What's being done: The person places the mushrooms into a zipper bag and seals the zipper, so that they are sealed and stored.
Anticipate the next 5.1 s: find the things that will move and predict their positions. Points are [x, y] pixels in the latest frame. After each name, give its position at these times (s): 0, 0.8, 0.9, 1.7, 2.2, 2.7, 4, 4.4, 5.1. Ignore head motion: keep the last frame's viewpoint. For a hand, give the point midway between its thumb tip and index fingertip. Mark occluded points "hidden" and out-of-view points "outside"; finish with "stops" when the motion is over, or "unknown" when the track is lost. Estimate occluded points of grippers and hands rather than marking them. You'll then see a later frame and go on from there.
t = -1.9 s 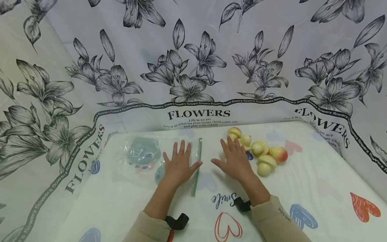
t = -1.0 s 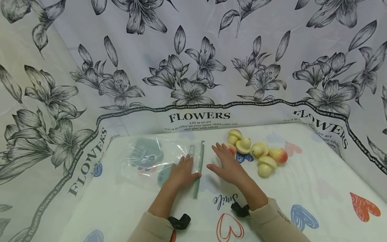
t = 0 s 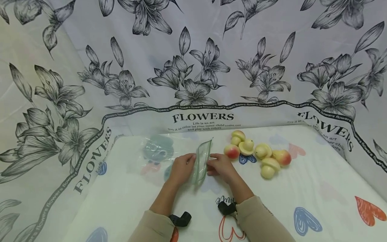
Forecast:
clear zipper bag with green seal: [171, 159] [175, 157] [176, 157] [174, 157] [174, 156] [174, 156] [179, 156] stops
yellow toy mushroom with red cap: [232, 151] [232, 151] [232, 151] [229, 148] [228, 153] [227, 153] [203, 158] [201, 160] [197, 159]
left hand: [192, 156] [170, 147] [168, 148] [171, 145] [172, 145] [174, 145] [185, 147] stops
right hand: [203, 159] [203, 161] [204, 161] [218, 145] [221, 154] [221, 154] [198, 158] [199, 162] [239, 137]

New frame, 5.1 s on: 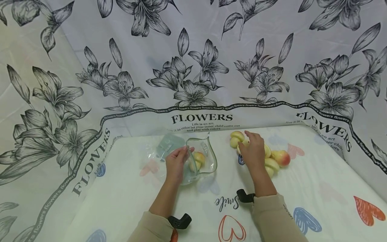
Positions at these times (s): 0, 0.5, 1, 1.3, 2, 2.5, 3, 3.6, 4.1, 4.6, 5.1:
yellow toy mushroom with red cap: [243, 147] [244, 147] [238, 149] [232, 151] [227, 151] [229, 144] [215, 148] [206, 161] [206, 163] [201, 164] [200, 165]
right hand: [238, 138] [243, 145] [236, 149] [229, 151] [224, 153] [227, 145] [213, 147] [202, 163] [202, 163] [201, 165] [232, 143]

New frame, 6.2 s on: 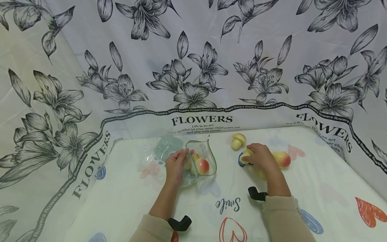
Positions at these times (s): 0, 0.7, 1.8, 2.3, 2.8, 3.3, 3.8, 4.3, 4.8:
yellow toy mushroom with red cap: [248, 156] [233, 162] [229, 152] [214, 154] [211, 162] [205, 162] [201, 166] stops
right hand: [242, 153] [231, 158] [226, 150] [212, 154] [207, 162] [202, 162] [200, 168] [214, 155] [255, 155]

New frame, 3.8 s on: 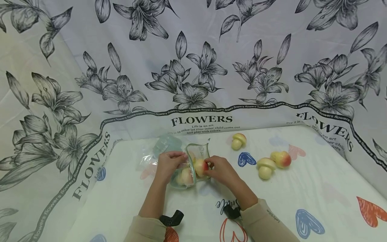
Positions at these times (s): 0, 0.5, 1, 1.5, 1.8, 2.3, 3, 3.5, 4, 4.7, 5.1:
yellow toy mushroom with red cap: [265, 168] [265, 168] [265, 168] [260, 170] [256, 173] [231, 162] [215, 162] [213, 159] [207, 165] [201, 167] [199, 168]
right hand: [200, 169] [214, 156] [255, 155] [254, 161] [250, 165] [227, 158] [213, 162] [212, 159] [205, 166] [199, 169] [204, 164]

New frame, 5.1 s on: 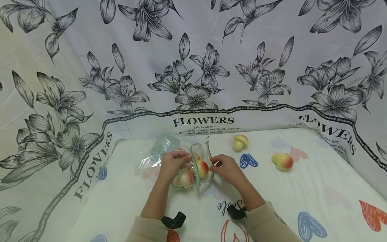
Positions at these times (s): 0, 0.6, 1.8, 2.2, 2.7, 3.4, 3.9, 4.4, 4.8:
yellow toy mushroom with red cap: [282, 161] hidden [262, 154] [241, 149] [216, 164] [209, 165] [207, 166] [203, 168] [202, 170]
right hand: [206, 165] [264, 143] [259, 153] [238, 151] [211, 166] [202, 167] [202, 166] [202, 168] [230, 138]

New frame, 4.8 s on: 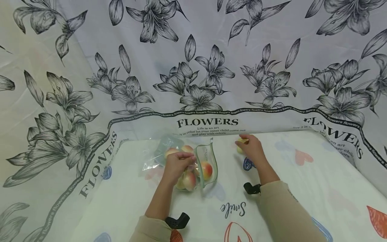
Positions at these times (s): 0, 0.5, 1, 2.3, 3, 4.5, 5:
yellow toy mushroom with red cap: [241, 145] [236, 144] [235, 150] [227, 159] [219, 164] [207, 170] [207, 172]
right hand: [234, 139] [235, 135] [230, 143] [221, 156] [214, 165] [205, 171] [216, 159]

